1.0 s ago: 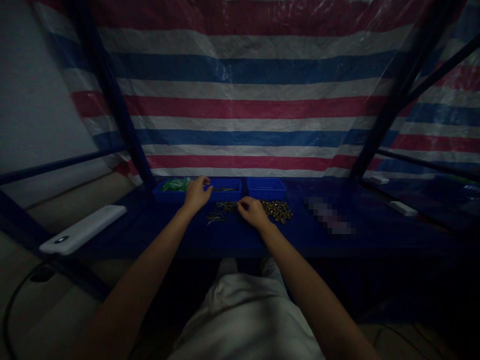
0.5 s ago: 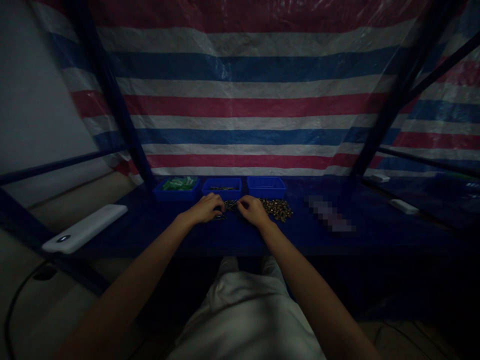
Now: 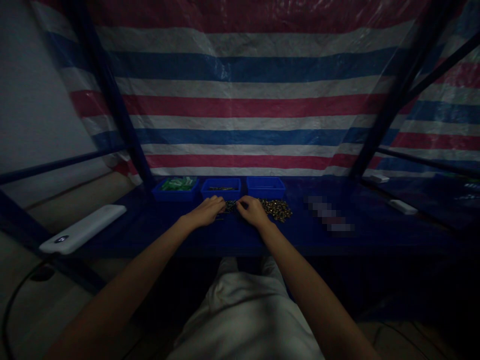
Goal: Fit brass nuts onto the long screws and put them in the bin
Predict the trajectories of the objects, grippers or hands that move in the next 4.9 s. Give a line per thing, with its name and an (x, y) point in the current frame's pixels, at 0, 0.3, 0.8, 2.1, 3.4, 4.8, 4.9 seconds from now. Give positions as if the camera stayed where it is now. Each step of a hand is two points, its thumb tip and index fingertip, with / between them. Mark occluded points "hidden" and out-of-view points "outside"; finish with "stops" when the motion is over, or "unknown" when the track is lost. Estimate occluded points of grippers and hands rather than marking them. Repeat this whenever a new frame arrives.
long dark screw: hidden hidden hidden (211, 219) (204, 188) hidden hidden
left hand: (222, 210)/(223, 213) (220, 204)/(221, 207) (209, 192)/(205, 191) (209, 219)/(204, 220) (206, 188)/(204, 189) (214, 220)/(214, 219) (213, 219)/(214, 219)

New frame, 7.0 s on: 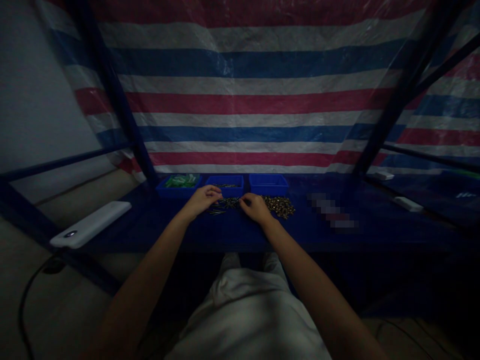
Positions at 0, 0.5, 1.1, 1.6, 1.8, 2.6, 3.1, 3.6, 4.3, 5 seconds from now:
long dark screw: hidden (218, 213) (216, 207) (202, 184) (205, 184) hidden hidden hidden hidden hidden
long dark screw: hidden hidden hidden hidden hidden hidden hidden hidden (218, 197) (202, 203)
left hand: (222, 197)/(220, 194) (215, 214)/(214, 213) (213, 208)/(215, 210) (205, 187)/(201, 188) (205, 189)/(203, 189) (209, 182)/(212, 182) (213, 200)/(212, 196) (223, 211)/(225, 212) (218, 199)/(221, 197) (195, 204)/(198, 206)

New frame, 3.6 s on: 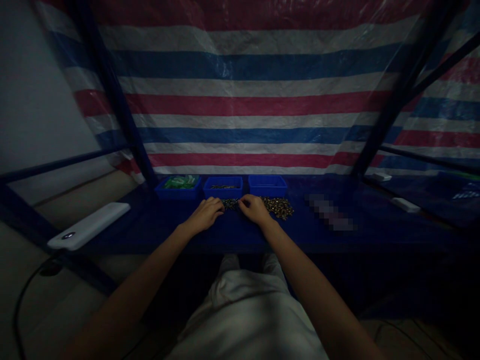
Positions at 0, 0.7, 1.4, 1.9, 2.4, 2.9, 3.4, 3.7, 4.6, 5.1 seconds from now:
long dark screw: hidden (217, 199) (201, 204) (206, 201) (196, 185) (208, 186) hidden hidden hidden hidden
left hand: (222, 213)/(224, 213) (216, 200)/(220, 198) (193, 206)/(197, 208) (204, 196)/(204, 199) (201, 190)/(202, 192) (207, 187)/(208, 190) (219, 215)/(218, 215) (220, 211)/(221, 214) (214, 210)/(214, 211) (216, 208)/(218, 211)

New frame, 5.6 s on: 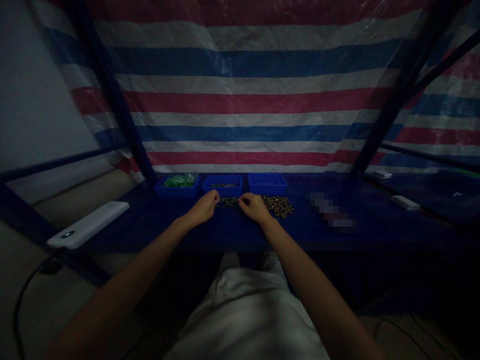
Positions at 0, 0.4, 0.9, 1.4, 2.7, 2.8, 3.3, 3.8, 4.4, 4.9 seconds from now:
long dark screw: hidden (215, 205) (206, 212) (207, 191) hidden hidden hidden hidden hidden hidden
long dark screw: hidden hidden hidden hidden hidden hidden hidden (210, 206) (200, 213) (203, 186)
left hand: (218, 201)/(219, 204) (216, 205)/(215, 206) (203, 213)/(201, 216) (208, 190)/(207, 194) (217, 198)/(216, 198) (218, 207)/(218, 207) (215, 207)/(214, 209) (212, 204)/(211, 206) (194, 215)/(193, 217) (203, 192)/(202, 195)

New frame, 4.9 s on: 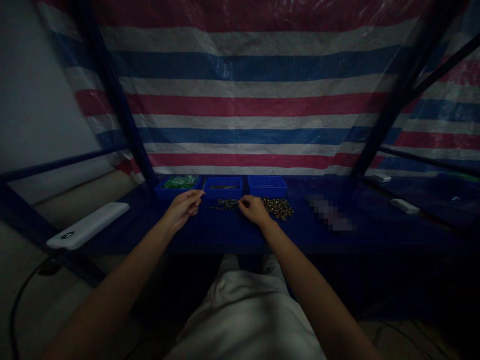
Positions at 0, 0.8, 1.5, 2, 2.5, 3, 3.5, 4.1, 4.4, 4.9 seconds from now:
long dark screw: (203, 188) (212, 182) hidden hidden hidden hidden hidden hidden hidden hidden
long dark screw: (210, 208) (210, 208) (209, 206) (210, 203) (208, 197) (203, 206) (203, 179) (210, 179) hidden hidden
left hand: (203, 194)/(202, 196) (212, 183)/(211, 185) (203, 207)/(204, 208) (208, 204)/(211, 207) (208, 199)/(211, 197) (200, 207)/(198, 209) (201, 185)/(204, 188) (208, 179)/(209, 182) (215, 191)/(215, 191) (220, 210)/(222, 212)

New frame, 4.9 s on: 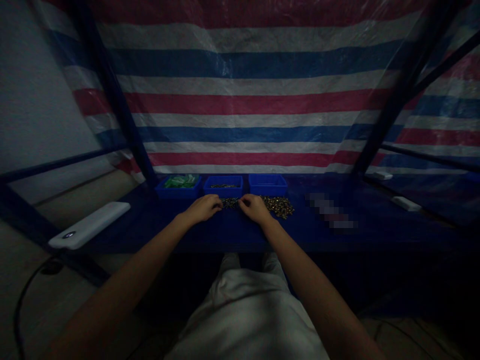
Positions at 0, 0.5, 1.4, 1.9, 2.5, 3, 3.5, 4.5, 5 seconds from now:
long dark screw: hidden hidden (207, 205) (202, 206) (205, 172) (212, 176) hidden hidden hidden
left hand: (221, 209)/(223, 210) (220, 206)/(221, 208) (206, 210)/(205, 210) (198, 208)/(195, 212) (203, 181)/(203, 183) (212, 179)/(212, 181) (211, 197)/(211, 195) (211, 198)/(213, 194) (204, 208)/(200, 210)

